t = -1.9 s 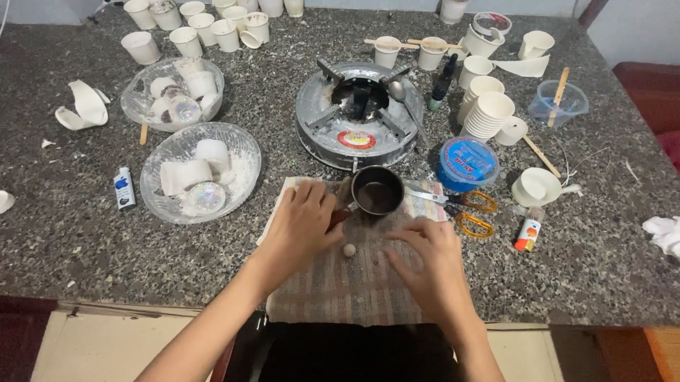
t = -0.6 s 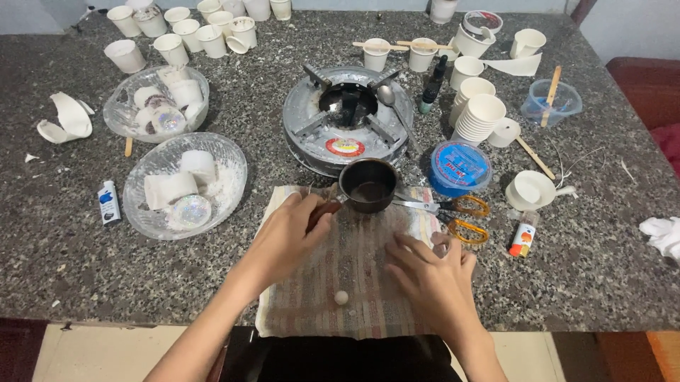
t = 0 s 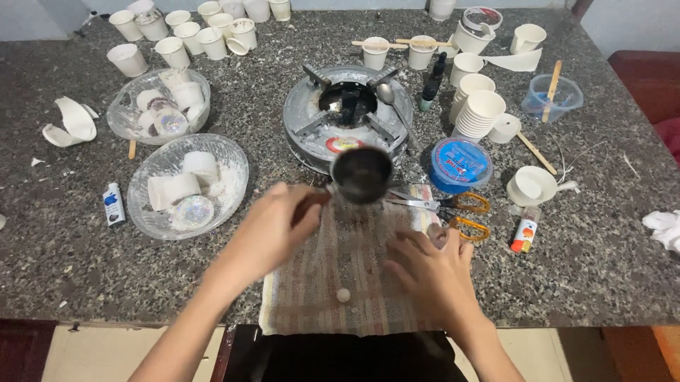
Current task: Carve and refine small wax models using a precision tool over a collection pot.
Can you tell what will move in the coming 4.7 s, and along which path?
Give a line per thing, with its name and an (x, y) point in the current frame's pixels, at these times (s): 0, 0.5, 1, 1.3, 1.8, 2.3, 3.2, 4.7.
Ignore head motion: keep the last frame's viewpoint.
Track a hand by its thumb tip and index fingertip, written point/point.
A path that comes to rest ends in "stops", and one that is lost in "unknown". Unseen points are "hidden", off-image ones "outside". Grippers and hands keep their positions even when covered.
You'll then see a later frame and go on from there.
small metal pot with wooden handle: (360, 177) (379, 215) (374, 219) (366, 231) stops
orange-handled scissors: (444, 208) (449, 218) (443, 222) (439, 234) (448, 245) (474, 269) (425, 258) (427, 251)
small white wax ball: (343, 295) (343, 295) (343, 295) (343, 295) hidden hidden (370, 251) (362, 244)
left hand: (313, 213)/(317, 220) (347, 248)/(338, 231) (352, 256)/(339, 235) (295, 246)/(287, 237) (353, 317)/(342, 309) (445, 348)/(455, 344) (374, 252)/(376, 258) (365, 261)/(368, 231)
right hand: (388, 262)/(389, 243) (446, 237)/(454, 215) (466, 240)/(467, 215) (460, 252)/(467, 219) (471, 266)/(483, 245) (478, 312)/(493, 270) (436, 252)/(441, 208) (427, 239)/(403, 223)

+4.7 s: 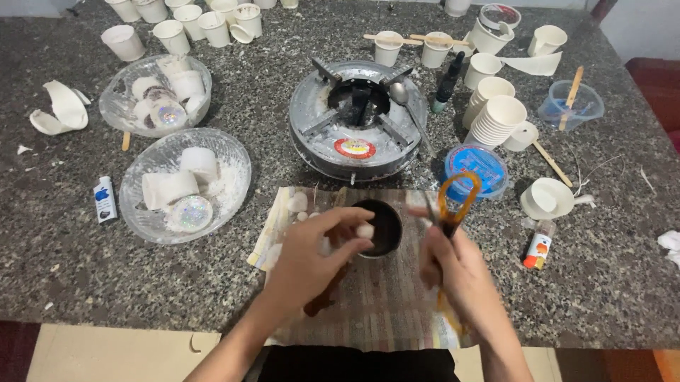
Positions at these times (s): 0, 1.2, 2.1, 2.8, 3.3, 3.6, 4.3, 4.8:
orange-handled scissors: (446, 231) (386, 240) (381, 234) (383, 235) (383, 234) (382, 231) (404, 236) (386, 236)
small white wax ball: (364, 230) (380, 204) stops
left hand: (367, 247)/(371, 218) (382, 210)/(385, 195) (382, 213)/(379, 200) (382, 209)/(381, 192) (380, 206)/(380, 191) (378, 208)/(376, 194) (385, 214)/(379, 197) (382, 207)/(378, 188)
right hand: (431, 228)/(406, 211) (386, 249)/(395, 198) (383, 244)/(390, 208) (388, 243)/(394, 204) (387, 242)/(393, 202) (389, 240)/(392, 204) (411, 235)/(396, 196) (392, 245)/(395, 203)

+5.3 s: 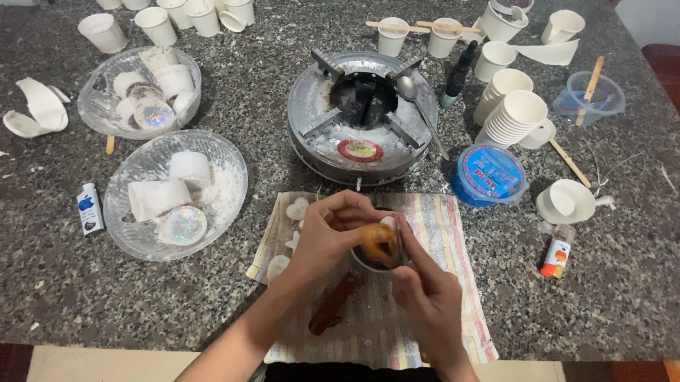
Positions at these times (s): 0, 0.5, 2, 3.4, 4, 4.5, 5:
orange-handled scissors: (389, 253) (397, 255) (386, 254) (385, 258) (389, 256) (389, 255) (429, 262)
left hand: (387, 229)/(376, 216) (387, 230)/(381, 211) (388, 225)/(386, 213) stops
right hand: (401, 265)/(401, 221) (406, 257)/(398, 213) (391, 265)/(402, 217) (393, 267)/(396, 218) (401, 265)/(396, 219) (400, 263)/(396, 218) (444, 242)/(394, 215)

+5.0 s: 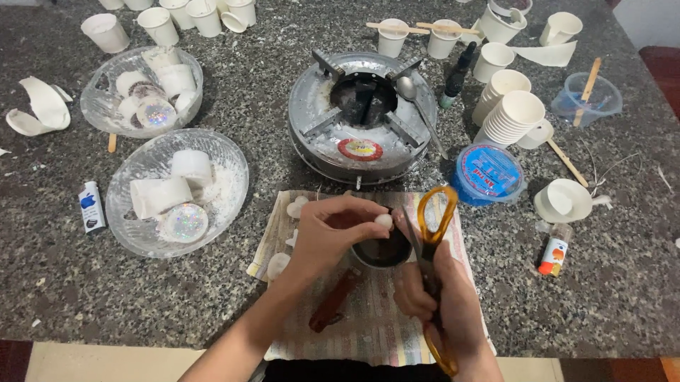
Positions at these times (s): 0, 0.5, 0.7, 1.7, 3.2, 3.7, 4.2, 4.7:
orange-handled scissors: (427, 260) (421, 260) (417, 259) (413, 261) (415, 262) (429, 241) (415, 222) (414, 212)
small white wax ball: (384, 221) (375, 213) (375, 212) (366, 207) (366, 206) (368, 210) (374, 227) (371, 220)
left hand: (388, 228)/(383, 215) (377, 218)/(376, 206) (377, 218)/(375, 205) (369, 211)/(368, 200) (371, 216)/(368, 197) (372, 221)/(368, 200) (381, 239)/(381, 220) (385, 230)/(380, 206)
right hand: (443, 240)/(393, 213) (431, 236)/(386, 220) (428, 238)/(387, 232) (421, 237)/(376, 225) (408, 245)/(372, 228) (413, 244)/(406, 271) (402, 233)/(392, 222) (396, 220)/(390, 214)

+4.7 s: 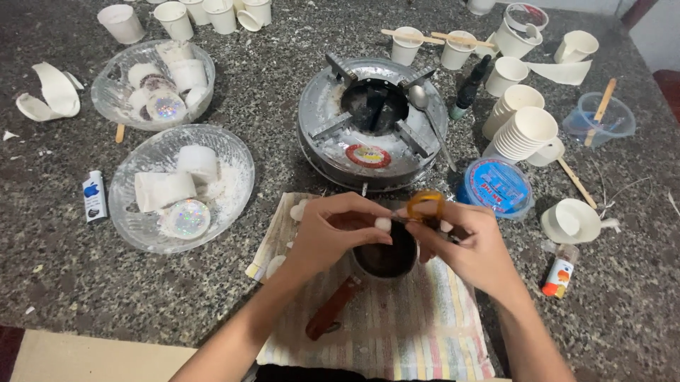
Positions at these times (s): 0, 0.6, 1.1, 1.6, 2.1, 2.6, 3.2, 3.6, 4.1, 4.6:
left hand: (396, 236)/(392, 211) (399, 230)/(394, 208) (395, 229)/(396, 206) (392, 227)/(392, 210) (390, 231)/(391, 214) (390, 229)/(390, 214) (388, 228)/(390, 212) (386, 224)/(391, 210) (382, 220)/(389, 207) (389, 228)/(391, 210)

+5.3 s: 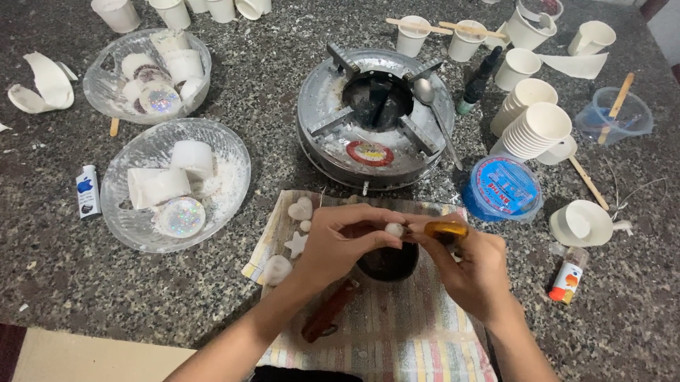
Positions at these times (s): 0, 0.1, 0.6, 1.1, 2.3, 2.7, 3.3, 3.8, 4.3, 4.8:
right hand: (422, 239)/(418, 233) (420, 237)/(420, 234) (418, 241)/(414, 234) (418, 242)/(412, 237) (414, 241)/(409, 231) (415, 233)/(404, 232) (415, 229)/(401, 227) (414, 234)/(400, 228) (417, 235)/(410, 230) (417, 238)/(415, 230)

